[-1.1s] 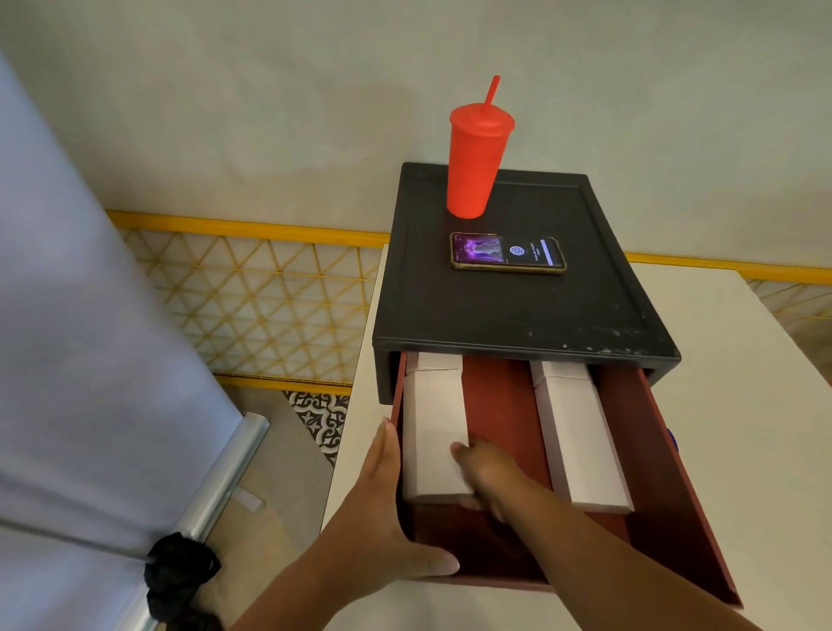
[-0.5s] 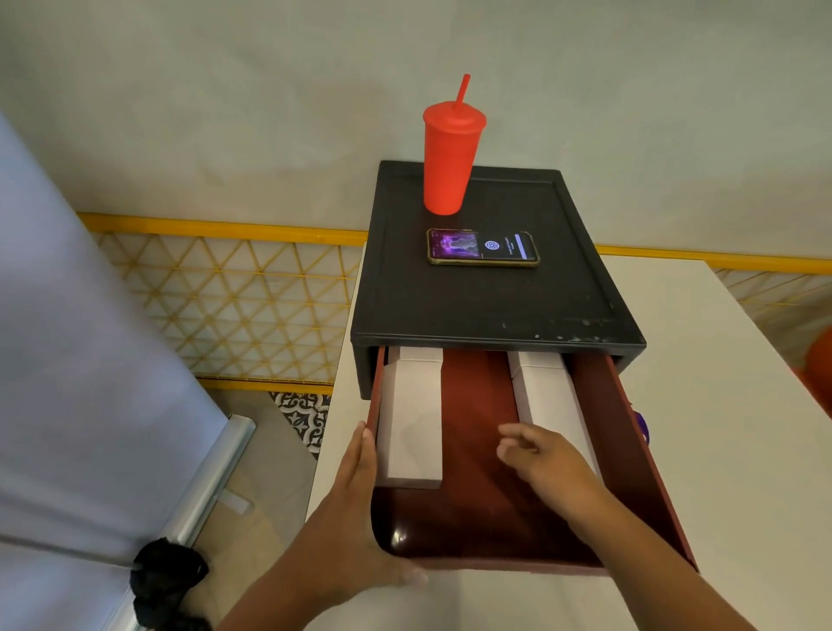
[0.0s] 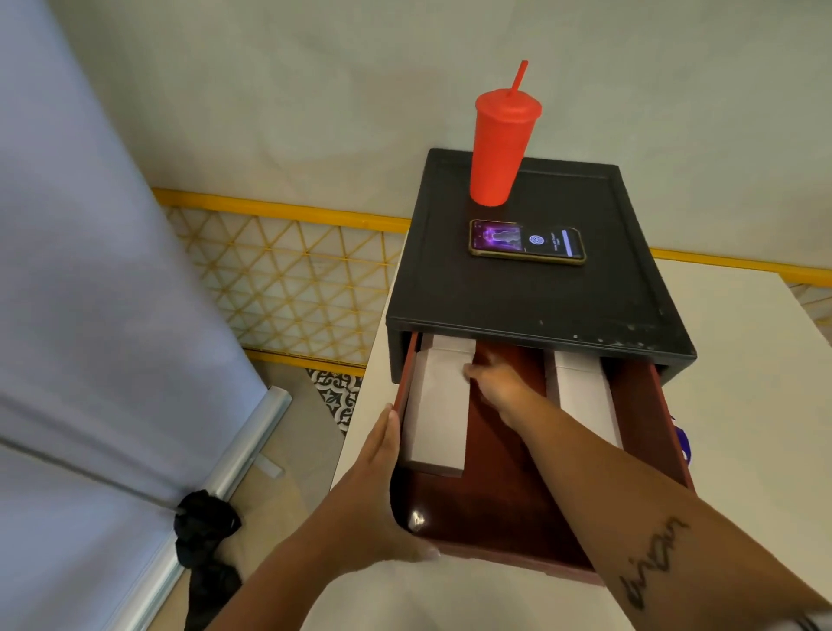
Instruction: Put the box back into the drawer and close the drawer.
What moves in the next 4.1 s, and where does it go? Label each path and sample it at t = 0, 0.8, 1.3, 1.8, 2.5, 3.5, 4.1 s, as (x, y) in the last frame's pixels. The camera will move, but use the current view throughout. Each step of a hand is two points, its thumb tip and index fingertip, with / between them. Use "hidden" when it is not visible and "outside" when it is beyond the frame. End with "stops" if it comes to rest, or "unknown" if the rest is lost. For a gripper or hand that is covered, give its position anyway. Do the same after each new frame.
dark red plastic drawer: (520, 462) (519, 456) (527, 466) (532, 467) (535, 433) (522, 373) (527, 367)
left hand: (447, 546)/(386, 399) (444, 544)/(381, 397) (439, 536)/(386, 399) (441, 544)/(393, 406) (456, 471)/(411, 351) (425, 384)/(423, 335) (447, 355)/(434, 317)
right hand: (463, 364)/(480, 352) (495, 402)/(500, 368) (547, 454)/(537, 411) (578, 478)/(562, 403) (611, 497)/(652, 393) (612, 419)/(621, 369) (611, 371)/(618, 335)

